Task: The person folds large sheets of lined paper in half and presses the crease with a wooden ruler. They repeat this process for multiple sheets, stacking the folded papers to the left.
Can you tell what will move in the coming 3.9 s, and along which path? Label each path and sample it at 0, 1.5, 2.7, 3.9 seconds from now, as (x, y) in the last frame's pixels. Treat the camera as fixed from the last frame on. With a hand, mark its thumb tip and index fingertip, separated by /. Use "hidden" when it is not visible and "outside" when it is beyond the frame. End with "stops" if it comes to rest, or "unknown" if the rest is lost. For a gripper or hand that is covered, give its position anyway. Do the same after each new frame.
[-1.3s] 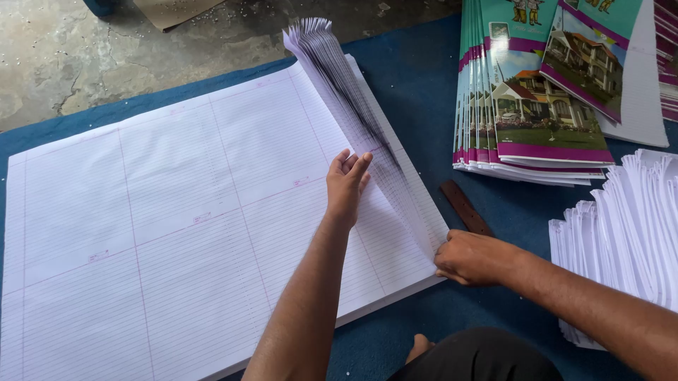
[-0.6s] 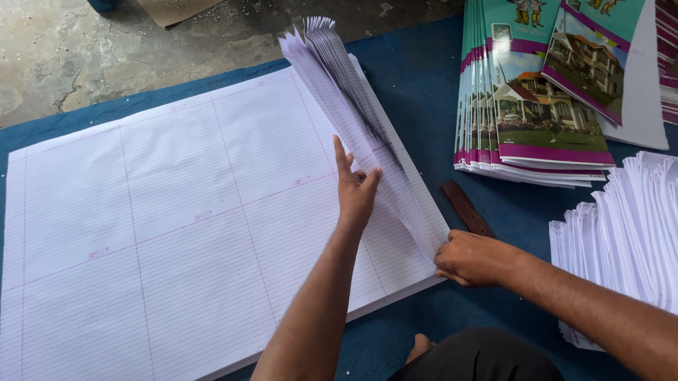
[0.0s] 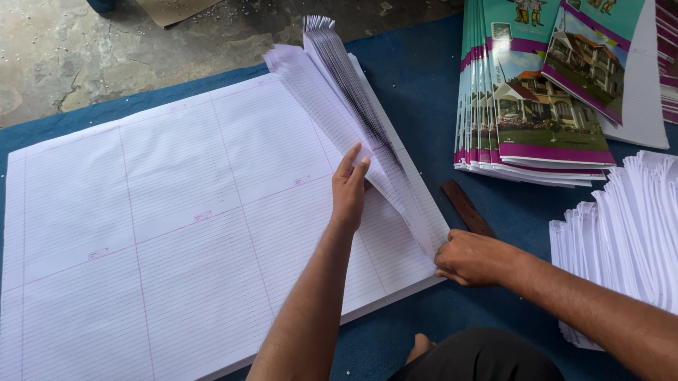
left hand: (364, 163)/(360, 148) (382, 161)/(371, 155) (381, 163)/(378, 162) (363, 160)/(334, 142)
right hand: (436, 277)/(455, 277) (435, 277)/(454, 276) (433, 277)/(452, 275) (407, 167)/(412, 174)

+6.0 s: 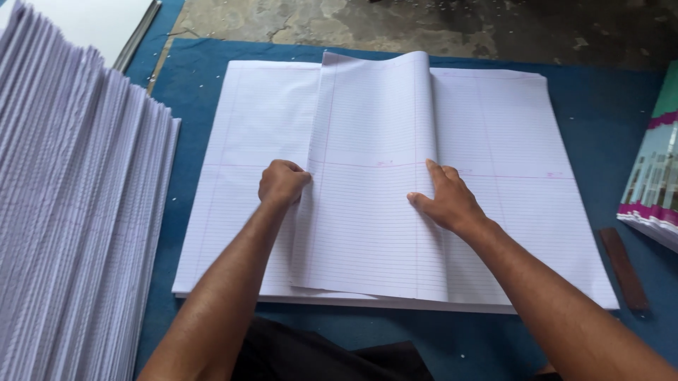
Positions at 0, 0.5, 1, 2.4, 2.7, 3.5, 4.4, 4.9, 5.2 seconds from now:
bunch of large lined paper sheets: (366, 175) (322, 174) (296, 174) (307, 177) (301, 178) (298, 178) (295, 181) stops
dark brown wooden ruler: (623, 269) (623, 269) (623, 269) (623, 269) (623, 269) (623, 269) (628, 282) (531, 208) (412, 201)
left hand: (308, 178)/(303, 178) (241, 178)/(236, 180) (213, 179)/(207, 183) (208, 185)/(208, 174) (269, 184)/(275, 178) (337, 217)/(326, 177) (337, 221)/(323, 175) (337, 218)/(322, 171) (334, 219)/(321, 170)
right hand: (411, 197)/(433, 163) (376, 198)/(399, 158) (357, 198)/(379, 159) (365, 184)/(380, 156) (362, 188)/(371, 161) (467, 200)/(472, 187) (608, 279)/(631, 277) (538, 215)/(523, 192) (416, 201)/(397, 178)

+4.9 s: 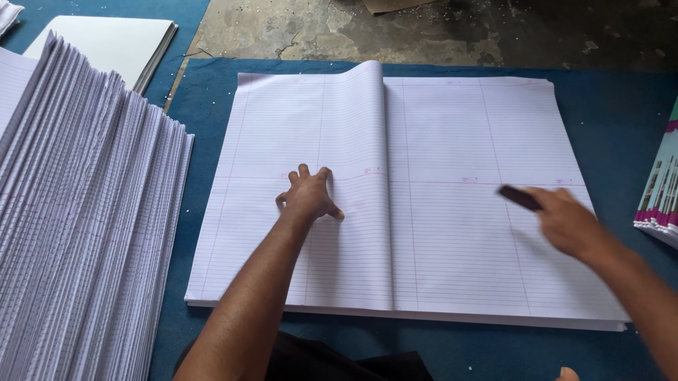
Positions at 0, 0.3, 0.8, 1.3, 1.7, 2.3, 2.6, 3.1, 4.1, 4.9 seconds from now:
dark brown wooden ruler: (535, 204) (416, 199) (385, 212) (385, 135) (388, 95) (389, 91) (383, 121) (384, 208) (417, 250) (462, 226)
right hand: (545, 212)/(529, 189) (421, 200)/(401, 179) (392, 221)/(370, 204) (394, 147)/(377, 128) (395, 106)/(388, 84) (392, 101)/(391, 80) (388, 132)/(378, 112) (389, 217)/(370, 199) (423, 259)/(402, 236) (435, 185)/(443, 173)

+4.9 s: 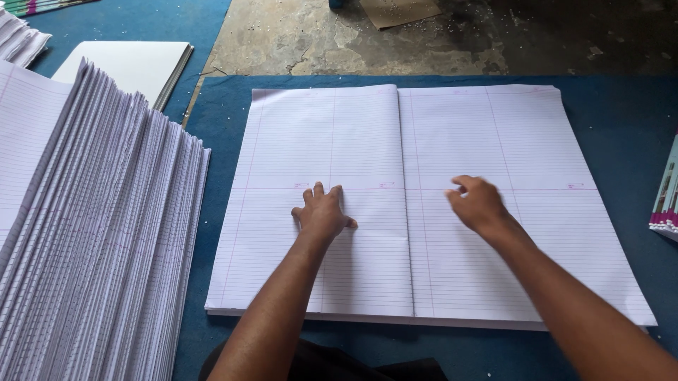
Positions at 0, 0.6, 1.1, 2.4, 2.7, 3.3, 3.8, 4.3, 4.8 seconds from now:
bunch of large lined paper sheets: (318, 194) (321, 192) (375, 194) (413, 191) (407, 191) (393, 190) stops
dark brown wooden ruler: (478, 232) (508, 215) stops
left hand: (357, 226)/(338, 188) (331, 198)/(322, 187) (298, 203)/(280, 202) (341, 205)/(341, 203) (341, 205)/(344, 203) (357, 203)/(346, 201) (352, 207)/(346, 203) stops
right hand: (450, 192)/(457, 180) (400, 177)/(404, 190) (457, 169)/(457, 180) (452, 183)/(445, 166) (438, 197)/(451, 173) (396, 202)/(410, 174) (398, 198)/(410, 172) (406, 197)/(424, 166) (401, 201)/(420, 169)

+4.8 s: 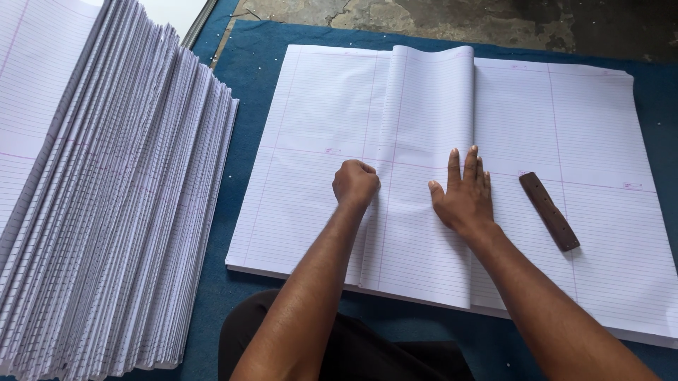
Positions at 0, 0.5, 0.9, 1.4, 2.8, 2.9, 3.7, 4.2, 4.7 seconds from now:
dark brown wooden ruler: (549, 212) (549, 212) (547, 210) (520, 178) (467, 84) (466, 76) (467, 73) (474, 126) (476, 187)
left hand: (373, 183)/(373, 177) (376, 172)/(383, 162) (390, 187)/(388, 174) (395, 195)/(400, 157) (396, 208)/(398, 146) (396, 209)/(398, 147) (396, 207)/(398, 144) (394, 210)/(398, 149) (392, 185)/(390, 171)
right hand: (432, 182)/(458, 150) (462, 165)/(469, 145) (534, 208)/(554, 187) (515, 186)/(512, 180) (471, 94)/(459, 76) (469, 85)/(460, 65) (466, 84)/(461, 65) (474, 137)/(459, 118) (476, 194)/(454, 174)

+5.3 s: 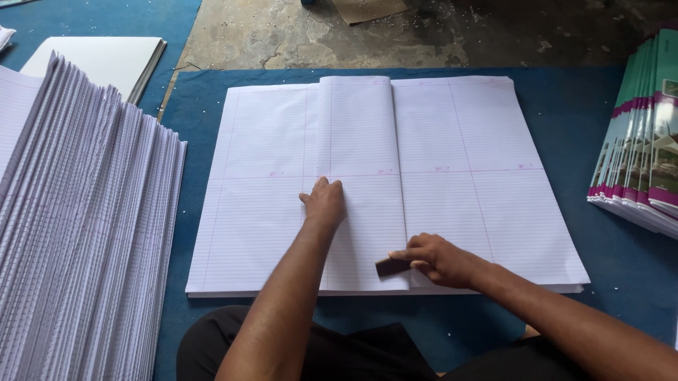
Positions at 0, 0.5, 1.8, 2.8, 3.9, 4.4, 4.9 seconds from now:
bunch of large lined paper sheets: (360, 180) (357, 180) (357, 181) (415, 157) (378, 178) (289, 175) (79, 175)
dark brown wooden ruler: (406, 264) (410, 274) (584, 232) (593, 235) (593, 235) (593, 235) hidden
left hand: (333, 203)/(338, 193) (328, 205)/(334, 196) (403, 207)/(379, 183) (408, 132)/(408, 122) (344, 190)/(335, 180) (244, 172)/(239, 158) (32, 169)/(18, 153)
right hand: (410, 268)/(389, 256) (421, 275)/(393, 266) (588, 228)/(601, 206) (471, 178)/(468, 184) (398, 201)/(406, 192) (312, 194)/(320, 178) (109, 209)/(134, 179)

